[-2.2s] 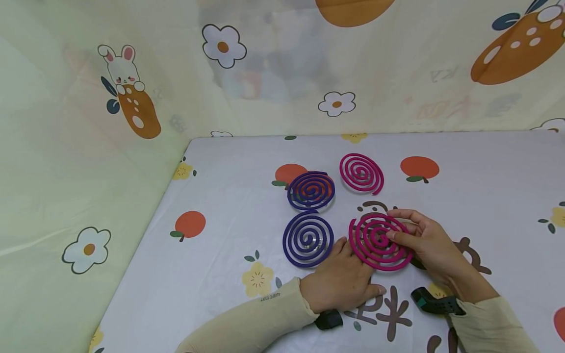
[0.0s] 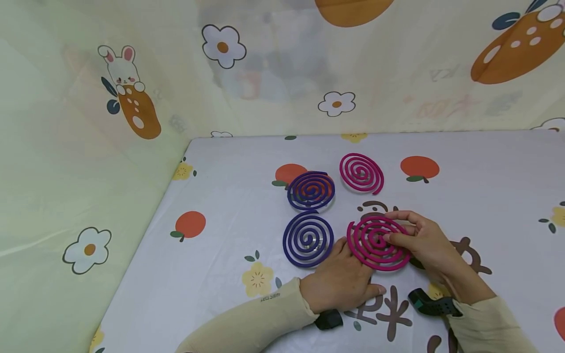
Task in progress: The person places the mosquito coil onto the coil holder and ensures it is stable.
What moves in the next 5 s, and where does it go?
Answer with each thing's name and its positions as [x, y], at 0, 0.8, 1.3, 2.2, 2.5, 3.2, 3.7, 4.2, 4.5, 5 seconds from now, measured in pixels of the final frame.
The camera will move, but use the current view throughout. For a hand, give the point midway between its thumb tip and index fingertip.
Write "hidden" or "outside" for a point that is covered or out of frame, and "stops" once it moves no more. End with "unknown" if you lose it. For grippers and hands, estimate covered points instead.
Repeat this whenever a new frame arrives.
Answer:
pink spiral mosquito coil: [379, 242] [378, 243] [379, 242] [380, 240] [378, 237] [371, 225] stops
right hand: [389, 222] [389, 223] [390, 222] [391, 224] [389, 221] [383, 211] [384, 209] [385, 208] [386, 208] [389, 206]

